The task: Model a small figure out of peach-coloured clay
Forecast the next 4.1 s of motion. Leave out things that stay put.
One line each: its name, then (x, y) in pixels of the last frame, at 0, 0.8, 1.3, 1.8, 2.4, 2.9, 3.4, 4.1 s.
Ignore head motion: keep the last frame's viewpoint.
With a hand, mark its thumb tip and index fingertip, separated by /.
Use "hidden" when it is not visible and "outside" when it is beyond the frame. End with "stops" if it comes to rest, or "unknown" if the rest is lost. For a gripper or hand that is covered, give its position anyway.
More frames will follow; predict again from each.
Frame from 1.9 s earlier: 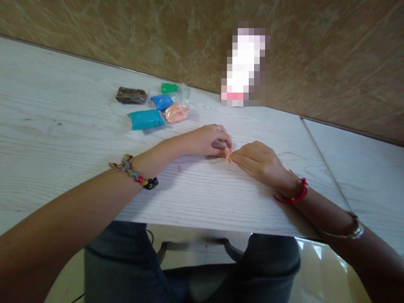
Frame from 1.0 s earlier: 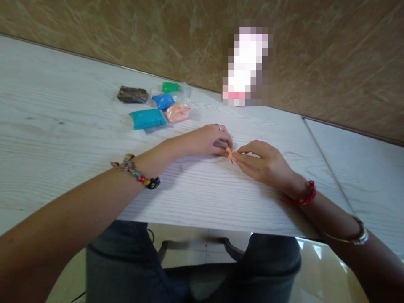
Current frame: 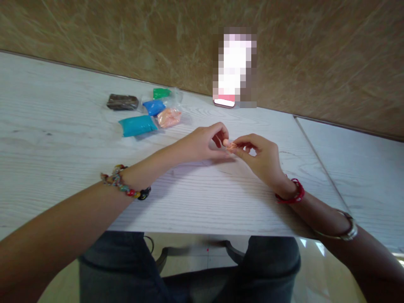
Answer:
left hand: (231, 157)/(226, 144) (230, 145)/(228, 131) (232, 144)/(228, 131) (233, 143)/(228, 130) (233, 143)/(229, 129) (231, 142)/(229, 125) (230, 142)/(231, 123) (229, 141)/(233, 119)
right hand: (230, 149)/(231, 147) (232, 144)/(232, 139) stops

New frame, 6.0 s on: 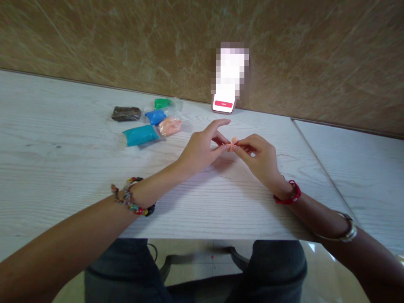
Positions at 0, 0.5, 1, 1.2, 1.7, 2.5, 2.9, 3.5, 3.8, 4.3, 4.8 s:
small peach clay figure: (232, 146) (232, 145) (232, 147) (232, 147) (232, 146) (231, 144) (231, 147) (229, 151) (224, 156) stops
left hand: (232, 147)/(231, 123) (231, 148)/(232, 124) (230, 148)/(231, 124) (231, 149)/(231, 124) (231, 146)/(229, 122) (232, 148)/(227, 123) (230, 150)/(226, 126) (226, 148)/(225, 134) (221, 148)/(223, 145) (220, 153)/(223, 144) (221, 153)/(225, 145)
right hand: (231, 148)/(232, 148) (233, 147)/(230, 150) (232, 148)/(231, 151) (234, 147)/(230, 152) (231, 149)/(233, 150) (230, 148)/(233, 148) (231, 148)/(231, 152) (231, 155)/(227, 155) (229, 158)/(226, 159) (228, 160)/(226, 160) (228, 159)/(228, 161)

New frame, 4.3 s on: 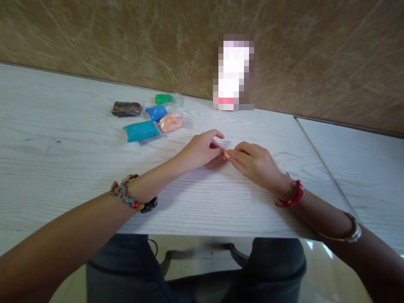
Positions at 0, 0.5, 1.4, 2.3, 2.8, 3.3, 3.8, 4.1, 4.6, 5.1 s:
small peach clay figure: (227, 155) (226, 155) (230, 148) (230, 149) (233, 149) (235, 146) (235, 149) stops
left hand: (222, 151)/(225, 141) (222, 150)/(226, 142) (228, 149)/(228, 147) (230, 148)/(228, 149) (233, 149)/(228, 149) (236, 147)/(230, 147) stops
right hand: (230, 157)/(228, 157) (230, 156)/(230, 159) (235, 151)/(231, 149) (237, 152)/(233, 150) (239, 151)/(233, 146) (242, 151)/(237, 146) (240, 149)/(236, 149) (241, 151)/(235, 148) (241, 151)/(236, 147) (245, 149)/(240, 145)

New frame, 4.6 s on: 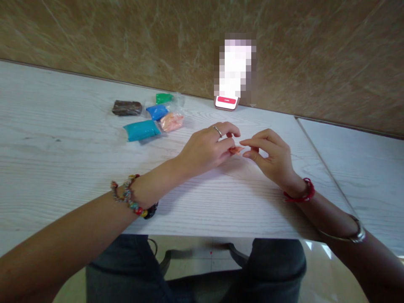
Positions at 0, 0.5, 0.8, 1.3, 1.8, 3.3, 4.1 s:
left hand: (236, 150)/(232, 149) (239, 150)/(232, 150) (240, 146)/(236, 146) (239, 152)/(234, 152) (243, 155)/(235, 157) (240, 154)/(234, 155) (236, 147)/(234, 146)

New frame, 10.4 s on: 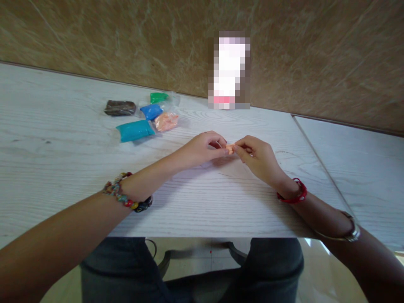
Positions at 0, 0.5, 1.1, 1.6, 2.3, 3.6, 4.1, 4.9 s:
small peach clay figure: (230, 149) (223, 158) (220, 156) (217, 155) (219, 156) stops
left hand: (232, 152)/(228, 153) (222, 161)/(223, 158) (219, 159)/(221, 154) (213, 159)/(218, 153) (161, 110)/(161, 105) (167, 128)/(162, 126) (174, 123)/(159, 120) (218, 160)/(218, 156)
right hand: (232, 148)/(231, 152) (232, 158)/(225, 159) (228, 162)/(220, 159) (225, 163)/(218, 159) (219, 136)/(214, 137) (180, 121)/(182, 125) (211, 114)/(212, 124) (223, 153)/(221, 156)

